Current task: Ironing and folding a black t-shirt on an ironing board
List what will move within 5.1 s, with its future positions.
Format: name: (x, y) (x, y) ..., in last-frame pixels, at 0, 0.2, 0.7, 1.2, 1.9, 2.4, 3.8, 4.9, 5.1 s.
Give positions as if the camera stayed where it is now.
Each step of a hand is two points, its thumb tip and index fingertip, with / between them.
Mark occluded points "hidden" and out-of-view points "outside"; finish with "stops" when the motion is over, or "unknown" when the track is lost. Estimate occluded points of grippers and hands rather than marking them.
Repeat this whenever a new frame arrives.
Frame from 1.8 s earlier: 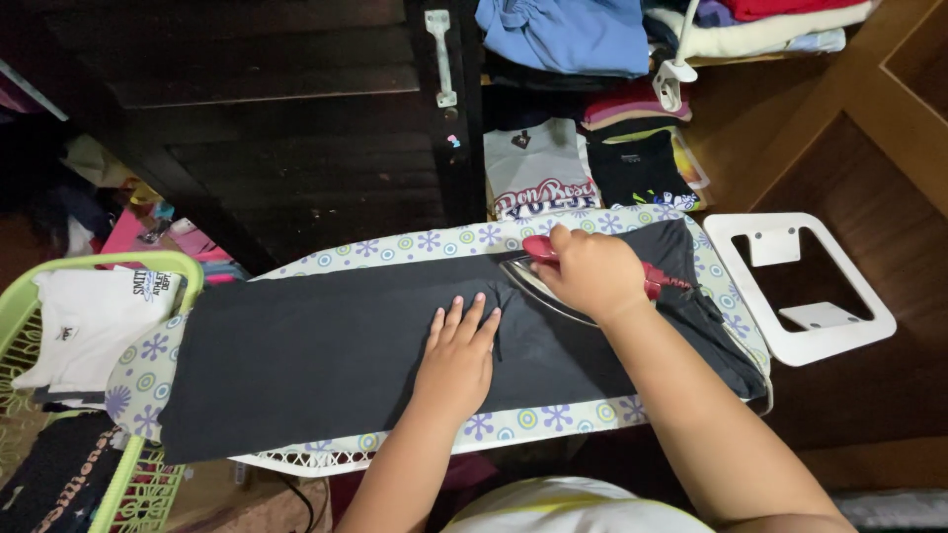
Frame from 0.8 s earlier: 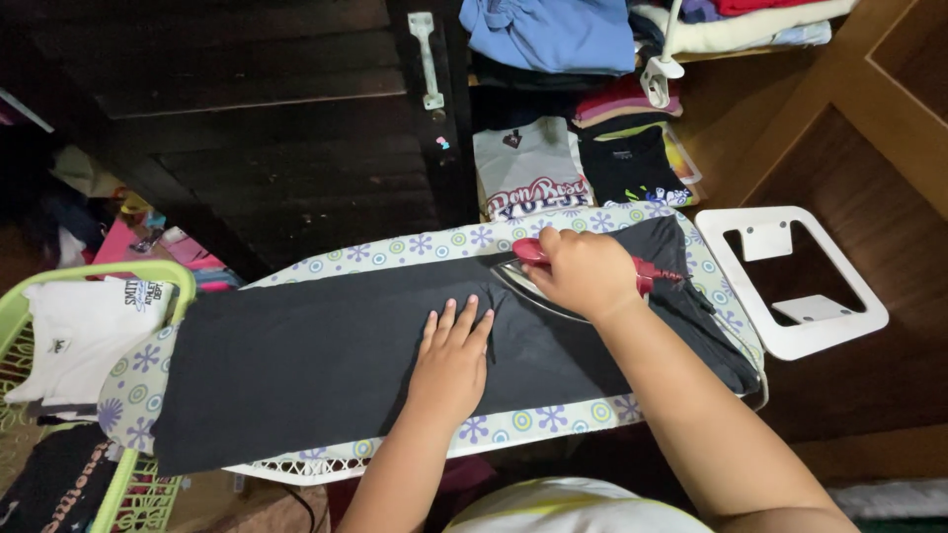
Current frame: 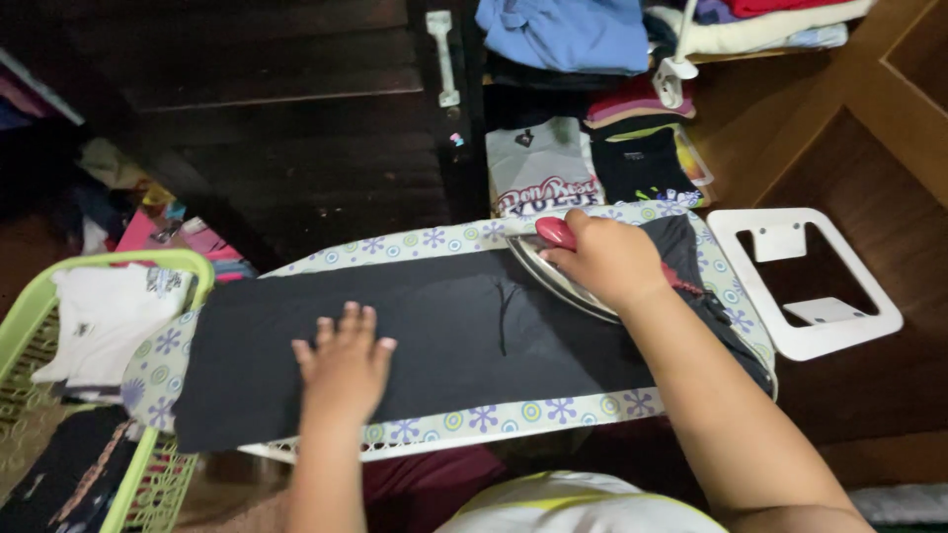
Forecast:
red clothes iron: (590, 272) (549, 291) (529, 292) (528, 292) (511, 326) (509, 336) (497, 351) stops
left hand: (389, 341)/(368, 312) (326, 341)/(299, 316) (327, 339)/(299, 310) stops
right hand: (550, 258)/(573, 233) (513, 289)/(533, 253) (491, 285)/(515, 259) (496, 266)/(530, 250) (471, 333)/(487, 304) (462, 343)/(490, 323) (459, 357)/(477, 341) stops

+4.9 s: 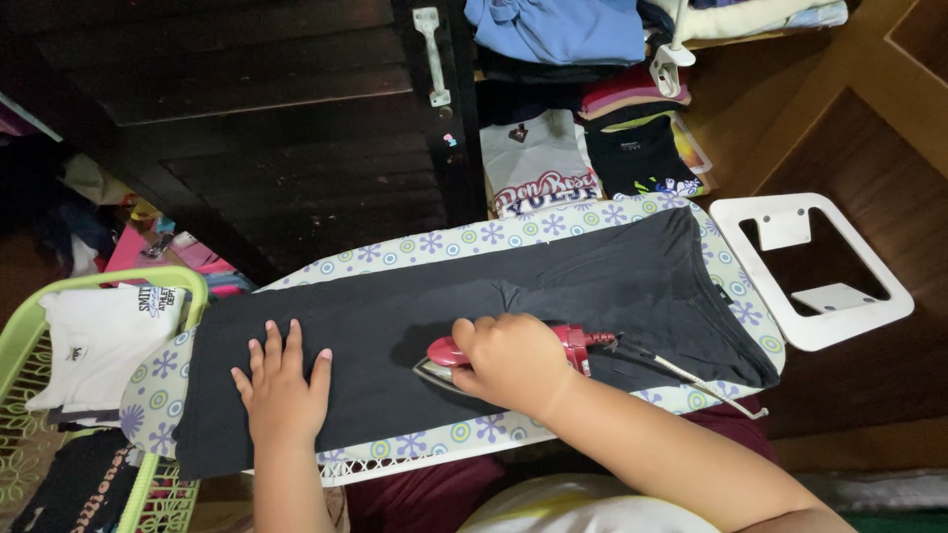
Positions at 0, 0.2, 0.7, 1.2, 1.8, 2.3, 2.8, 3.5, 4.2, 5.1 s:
red clothes iron: (502, 358) (502, 359) (484, 386) (473, 347) (461, 389) (475, 395) (453, 298) (420, 336) (420, 310) (428, 299)
left hand: (323, 355)/(295, 323) (325, 354)/(295, 324) (324, 353)/(295, 324) (326, 355)/(296, 327) (324, 354)/(295, 326) (252, 373)/(223, 364) (250, 380)/(222, 358) (256, 371)/(222, 360) (264, 372)/(223, 359) (264, 371)/(221, 358)
right hand: (464, 364)/(483, 350) (464, 363)/(483, 351) (434, 403)/(457, 377) (432, 339)/(453, 314) (421, 415)/(425, 368) (429, 395)/(463, 355) (415, 279)/(437, 264) (370, 339)/(393, 307) (407, 303)/(406, 275) (416, 291)/(417, 272)

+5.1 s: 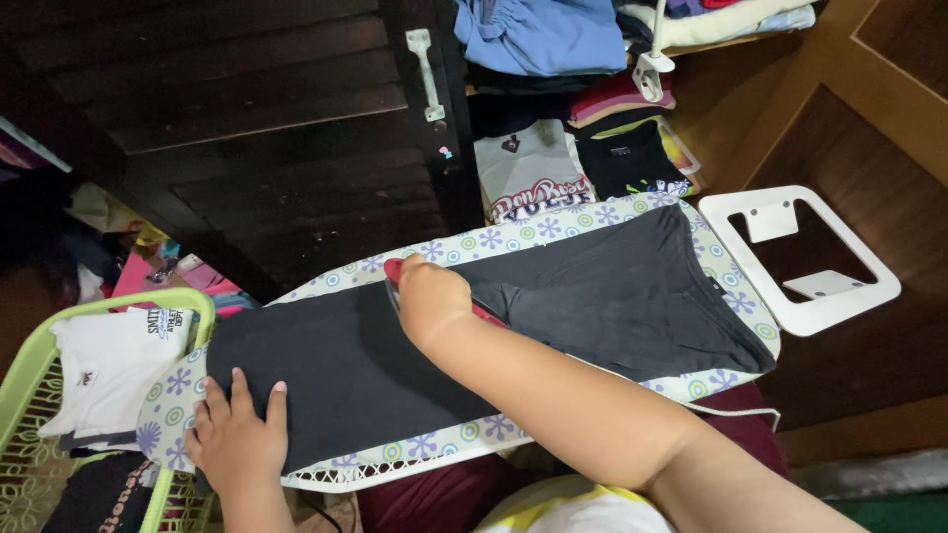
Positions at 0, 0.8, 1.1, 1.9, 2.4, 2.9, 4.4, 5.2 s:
red clothes iron: (434, 305) (371, 350) (373, 316) (378, 388) (378, 388) (411, 416) (819, 255) (824, 254)
black t-shirt: (489, 335) (489, 335) (489, 335) (489, 335) (489, 335) (489, 335) (483, 344) (514, 336)
left hand: (277, 383)/(234, 373) (270, 390)/(237, 374) (270, 387)/(235, 373) (270, 391)/(236, 375) (270, 391)/(237, 373) (272, 392)/(237, 374) (234, 392)/(220, 397) (364, 347)/(332, 282)
right hand: (422, 298)/(422, 280) (352, 333)/(358, 319) (369, 310)/(370, 280) (323, 435)/(344, 399) (317, 435)/(340, 398) (353, 444)/(377, 410) (790, 214)/(831, 222) (534, 290)/(499, 310)

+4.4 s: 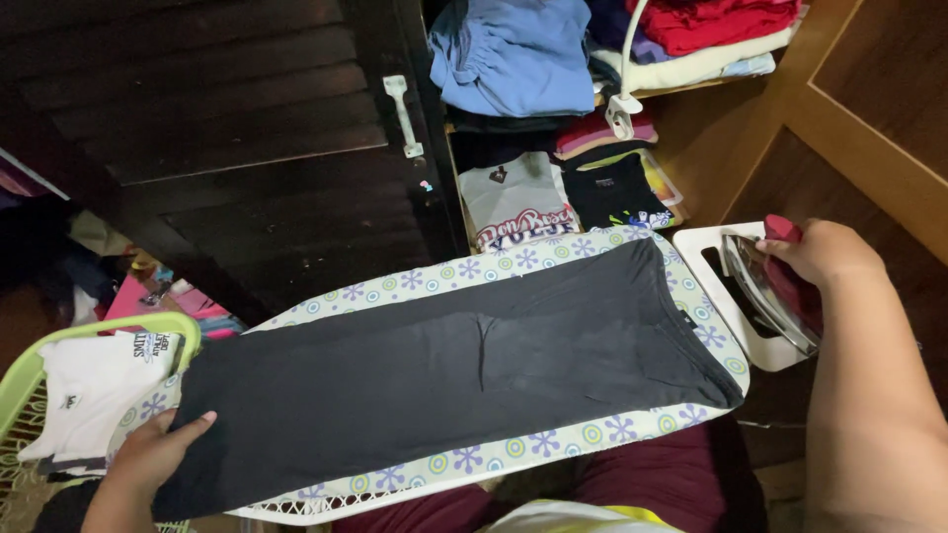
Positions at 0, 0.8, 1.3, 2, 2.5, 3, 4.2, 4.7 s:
black t-shirt: (459, 367) (476, 362) (525, 344) stops
left hand: (211, 412)/(198, 417) (330, 369)/(305, 305) (403, 388)/(413, 361) (448, 420)/(453, 381) (478, 420)/(486, 383) (374, 397)/(387, 361) (347, 416)/(349, 380) (342, 410)/(345, 374)
right hand: (757, 244)/(798, 252) (502, 316)/(471, 334) (460, 370)/(456, 326) (492, 286)/(490, 265) (466, 288)/(469, 276) (476, 320)/(471, 302) (799, 264)/(888, 229) (815, 263)/(835, 258)

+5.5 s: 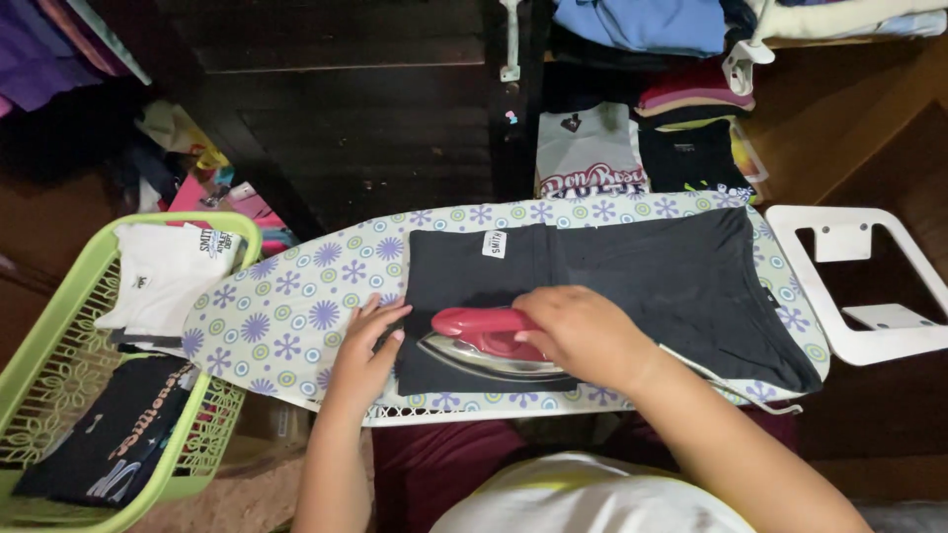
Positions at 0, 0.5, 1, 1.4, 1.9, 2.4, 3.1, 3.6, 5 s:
red clothes iron: (504, 341) (505, 342) (502, 349) (507, 356) (501, 331) (495, 325) (492, 310) (495, 290) (612, 269)
left hand: (402, 335)/(413, 308) (405, 335)/(413, 310) (408, 333)/(413, 310) (408, 333)/(413, 311) (407, 361)/(400, 291) (418, 361)/(406, 291) stops
right hand: (523, 337)/(516, 308) (459, 356)/(497, 324) (458, 376)/(493, 338) (455, 386)/(493, 349) (463, 356)/(500, 309) (460, 353)/(472, 307) (455, 329)/(478, 297) (454, 297)/(482, 269) (592, 236)/(618, 241)

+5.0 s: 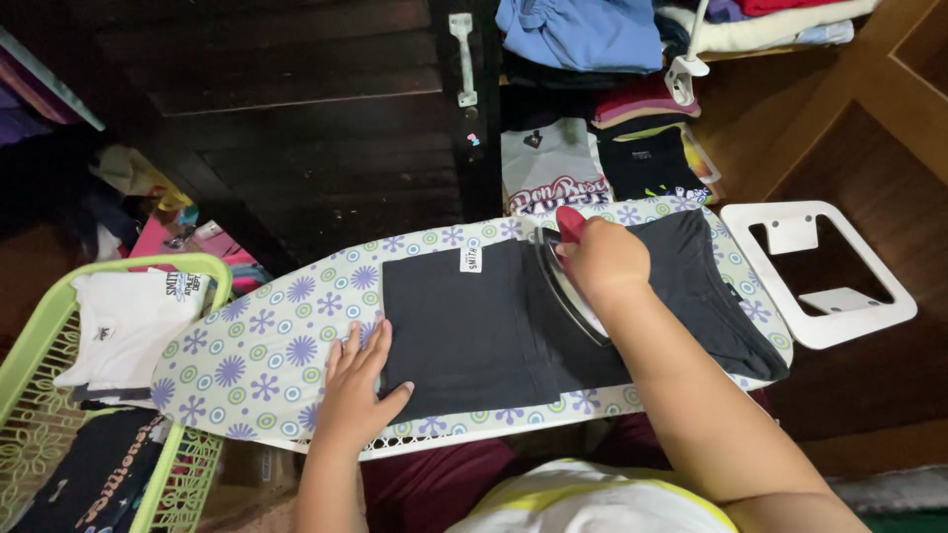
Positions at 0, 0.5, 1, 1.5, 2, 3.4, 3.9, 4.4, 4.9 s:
red clothes iron: (581, 278) (593, 320) (690, 387) (851, 266) (830, 264) (860, 261) stops
black t-shirt: (572, 311) (572, 311) (572, 311) (572, 311) (578, 313) (566, 312) (571, 312) (563, 312) (544, 317)
left hand: (408, 383)/(388, 319) (409, 382)/(389, 320) (407, 380)/(388, 319) (412, 340)/(380, 326) (403, 330)/(396, 311) (580, 390)/(559, 336) (401, 323)/(360, 321) (385, 323)/(370, 315) (384, 337)/(330, 301)
right hand: (560, 247)/(586, 249) (565, 295)/(594, 290) (658, 381)/(686, 369) (827, 225)/(866, 244) (817, 227)/(872, 231) (506, 243)/(506, 233) (497, 328)/(498, 274) (537, 344)/(532, 292) (575, 334)/(573, 293)

